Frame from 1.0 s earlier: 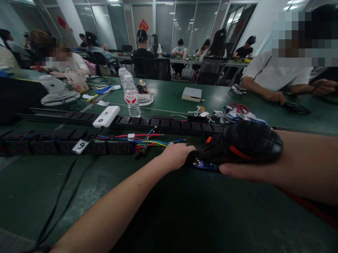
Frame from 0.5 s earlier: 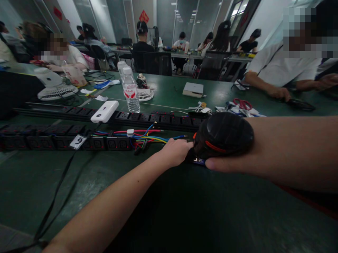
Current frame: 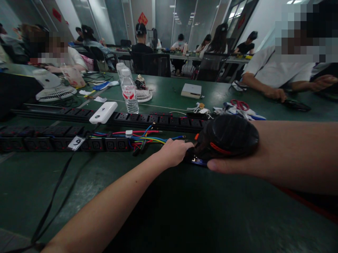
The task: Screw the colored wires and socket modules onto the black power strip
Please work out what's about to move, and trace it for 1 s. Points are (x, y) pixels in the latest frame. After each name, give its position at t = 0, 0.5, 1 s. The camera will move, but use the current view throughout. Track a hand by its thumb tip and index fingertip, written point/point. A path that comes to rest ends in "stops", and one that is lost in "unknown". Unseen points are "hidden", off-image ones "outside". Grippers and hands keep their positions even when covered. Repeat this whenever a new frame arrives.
black and orange cordless drill: (228, 137) (235, 136) (234, 135)
right hand: (207, 163)/(194, 146) (211, 159)/(201, 143) (211, 159)/(199, 145)

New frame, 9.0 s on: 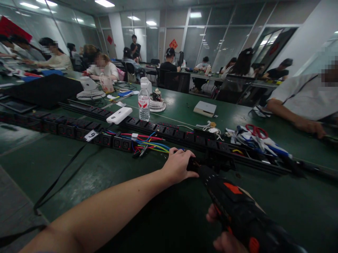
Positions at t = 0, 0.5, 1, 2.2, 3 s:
black and orange cordless drill: (240, 211) hidden hidden (225, 206) (233, 209)
left hand: (198, 175)/(195, 158) (196, 174)/(195, 159) (194, 169)/(196, 158) stops

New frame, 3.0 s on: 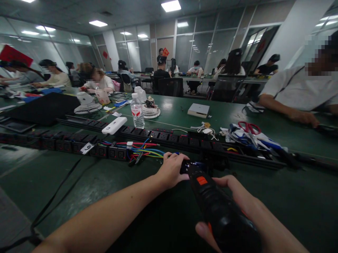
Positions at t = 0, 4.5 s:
black and orange cordless drill: (219, 208) (237, 208)
left hand: (188, 173)/(189, 162) (192, 179)/(187, 162)
right hand: (208, 226)/(206, 184) (217, 229)/(218, 194)

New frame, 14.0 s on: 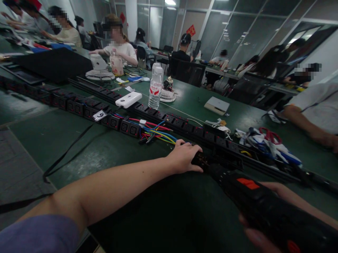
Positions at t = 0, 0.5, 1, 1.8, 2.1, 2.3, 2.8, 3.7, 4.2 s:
black and orange cordless drill: hidden hidden (267, 237) (286, 232) stops
black socket module with brass terminals: (203, 160) (207, 163) (207, 164) (208, 169) (197, 166) (200, 168) (197, 169) (201, 171) (205, 171)
left hand: (203, 171)/(201, 152) (203, 172)/(202, 154) (204, 172)/(202, 154) (199, 180)/(196, 158) (201, 181)/(197, 160) (202, 166)/(199, 163) (194, 151)/(186, 157) (196, 150)/(188, 157) (197, 149)/(189, 156)

